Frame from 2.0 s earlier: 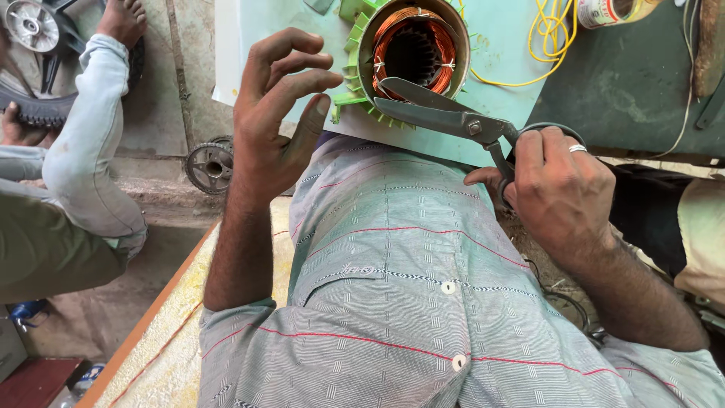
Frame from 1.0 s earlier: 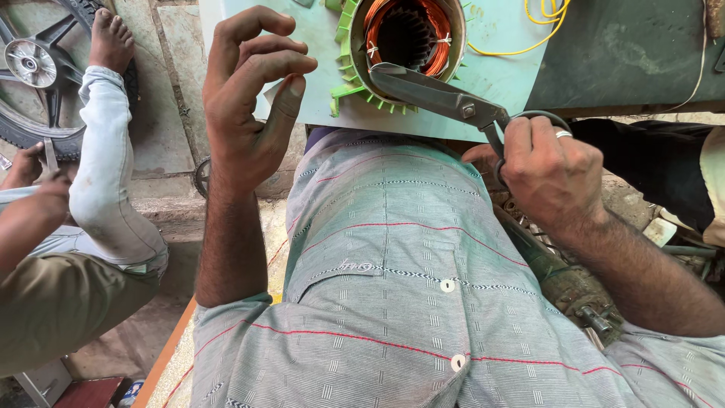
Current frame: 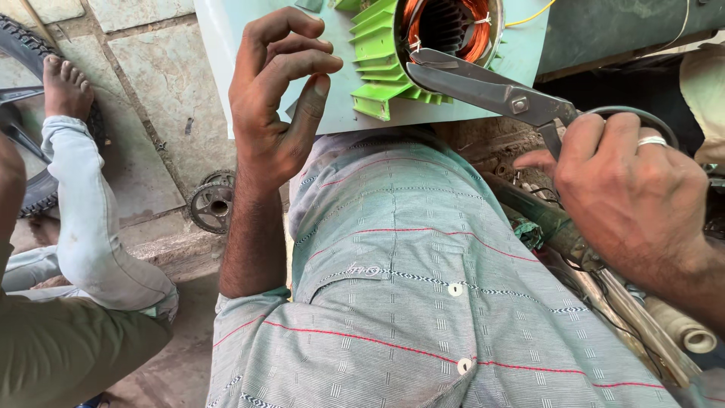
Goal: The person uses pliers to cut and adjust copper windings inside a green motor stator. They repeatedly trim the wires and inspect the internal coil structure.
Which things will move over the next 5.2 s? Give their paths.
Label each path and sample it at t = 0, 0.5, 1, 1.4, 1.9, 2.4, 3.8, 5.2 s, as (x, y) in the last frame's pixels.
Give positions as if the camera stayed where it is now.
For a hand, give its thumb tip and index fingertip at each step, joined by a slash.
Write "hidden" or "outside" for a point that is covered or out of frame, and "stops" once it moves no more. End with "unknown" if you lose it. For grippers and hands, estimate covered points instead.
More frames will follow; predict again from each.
large black scissors: (519, 104) (569, 74) (564, 66) (529, 15) outside outside outside outside
green motor stator with copper windings: (433, 39) (433, 39) (433, 39) (433, 39) (433, 39) (433, 39) (421, 52) (426, 58)
left hand: (323, 76)/(331, 65) (338, 83)/(343, 63) (424, 113)/(443, 70) (430, 113)/(456, 87) (444, 114)/(457, 107) (448, 122)/(473, 94) (419, 105)/(382, 23) (460, 139)/(467, 109)
right hand: (522, 160)/(614, 157) (563, 143)/(634, 138) (532, 132)/(580, 127) (505, 68)/(552, 62) (511, 40)/(546, 23) (499, 42)/(526, 8) (463, 109)/outside (470, 119)/(494, 100)

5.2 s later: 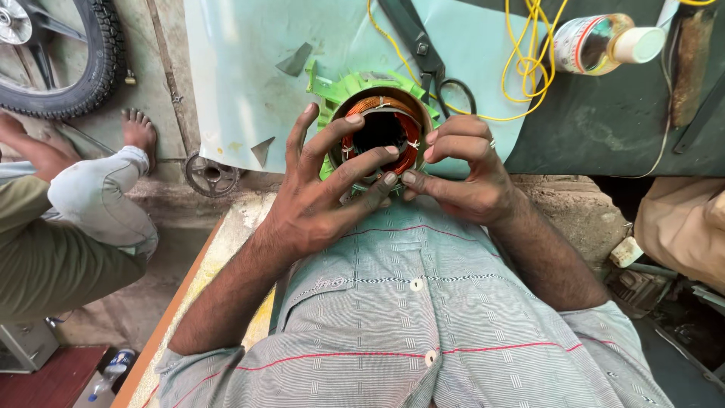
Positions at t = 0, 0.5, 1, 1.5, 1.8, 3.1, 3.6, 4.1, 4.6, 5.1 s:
left hand: (385, 209)/(391, 188) (389, 199)/(391, 187) (390, 198)/(392, 186) (393, 198)/(391, 187) (385, 195)/(376, 194) (373, 184)/(374, 172) (381, 182)/(373, 165) (389, 177)/(363, 100) (388, 177)/(361, 72) (389, 170)/(362, 73)
right hand: (399, 192)/(417, 185) (396, 193)/(409, 178) (409, 188)/(412, 172) (405, 198)/(411, 173) (403, 197)/(411, 175) (404, 179)/(395, 169) (398, 171)/(398, 174) (416, 176)/(446, 106) (400, 173)/(424, 85) (398, 181)/(413, 90)

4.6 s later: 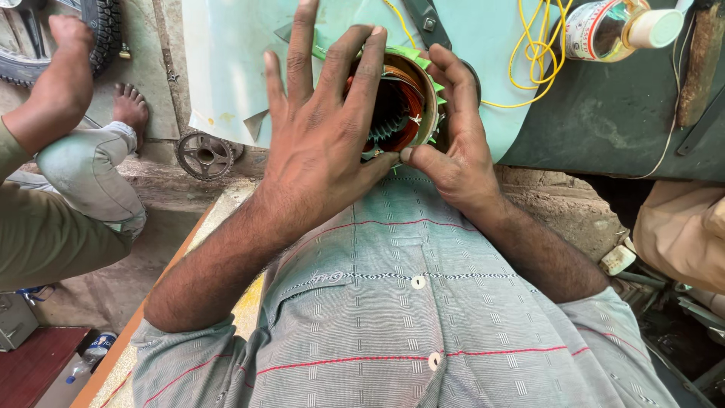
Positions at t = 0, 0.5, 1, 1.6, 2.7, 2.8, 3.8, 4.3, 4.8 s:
green motor stator with copper windings: (383, 102) (382, 101) (384, 99) (381, 95) (379, 107) (379, 107) (394, 125) (399, 124) (394, 129)
left hand: (395, 156)/(377, 35) (398, 149)/(378, 36) (397, 148)/(383, 33) (391, 145)/(382, 29) (367, 152)/(314, 14) (345, 151)/(277, 10) (350, 162)/(354, 48) (375, 183)/(367, 49) (364, 183)/(358, 63)
right hand: (408, 153)/(441, 57) (407, 161)/(428, 63) (417, 165)/(433, 59) (408, 152)/(428, 54) (447, 147)/(447, 46) (451, 149)/(462, 49) (377, 178)/(443, 69) (411, 191)/(447, 44) (402, 196)/(420, 49)

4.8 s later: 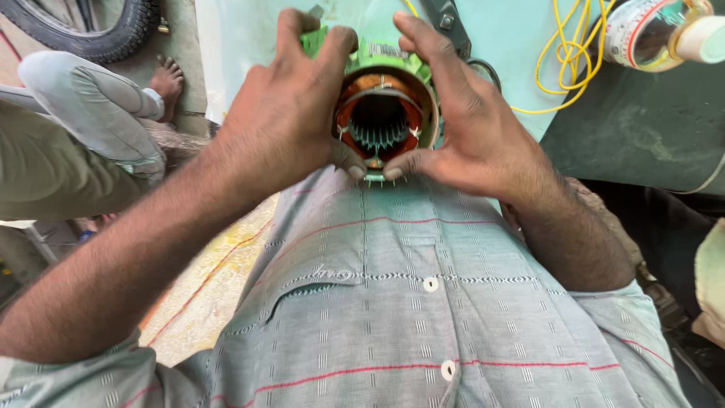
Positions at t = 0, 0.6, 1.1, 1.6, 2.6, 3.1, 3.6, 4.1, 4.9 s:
green motor stator with copper windings: (379, 109) (386, 90) (396, 77) (392, 84) (389, 94) (389, 94) (387, 107) (360, 93) (347, 92)
left hand: (350, 168)/(344, 39) (354, 144)/outside (405, 135)/outside (401, 148)/outside (373, 150)/outside (377, 154)/outside (376, 165)/(356, 18) (377, 185)/(362, 109) (360, 152)/(364, 141)
right hand: (388, 182)/(405, 20) (445, 129)/(487, 25) (432, 124)/(449, 18) (425, 131)/(437, 19) (457, 141)/(460, 44) (395, 150)/(438, 6) (388, 155)/(415, 28) (434, 109)/(448, 1) (409, 87)/(347, 10)

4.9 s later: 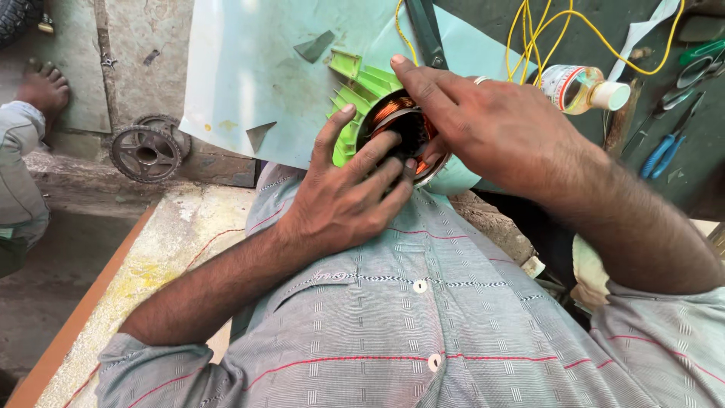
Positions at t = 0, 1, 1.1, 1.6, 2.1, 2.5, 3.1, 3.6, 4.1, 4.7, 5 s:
green motor stator with copper windings: (397, 129) (406, 125) (404, 124) (406, 126) (394, 128) (391, 121) (395, 123) (398, 119) (399, 115) (400, 122) (400, 116)
left hand: (395, 182)/(399, 172) (372, 164)/(384, 124) (372, 163)/(385, 124) (365, 154)/(374, 127) (393, 145)/(368, 117) (379, 139)/(367, 127) (379, 146)/(364, 126) (400, 175)/(395, 159) (402, 175)/(398, 166) (408, 194)/(404, 156) (400, 176)/(409, 146)
right hand: (445, 129)/(406, 57) (417, 119)/(402, 98) (413, 120)/(402, 99) (421, 127)/(411, 106) (398, 133)/(380, 118) (387, 148)/(375, 121) (394, 123)/(389, 104) (435, 145)/(430, 124) (417, 159)/(420, 140) (426, 160)/(418, 125) (443, 143)/(422, 111)

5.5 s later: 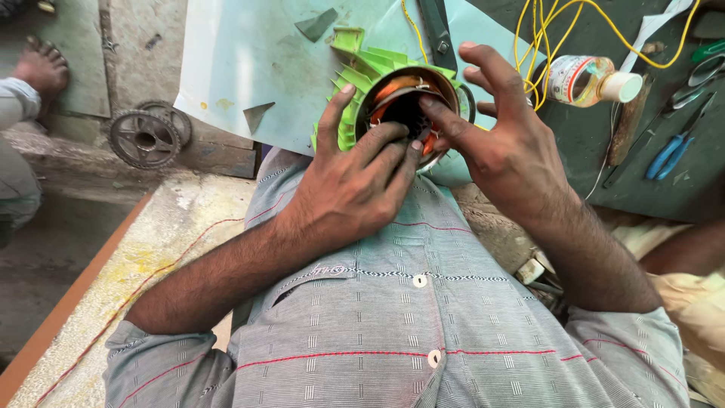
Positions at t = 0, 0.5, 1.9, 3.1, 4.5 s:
green motor stator with copper windings: (406, 111) (412, 117) (423, 121) (412, 116) (404, 111)
left hand: (398, 166)/(405, 148) (394, 128)/(397, 98) (386, 115)/(387, 66) (395, 177)/(370, 18) (384, 166)/(344, 36)
right hand: (444, 137)/(422, 108) (425, 151)/(430, 94) (462, 147)/(479, 95) (406, 178)/(451, 67) (433, 173)/(451, 72)

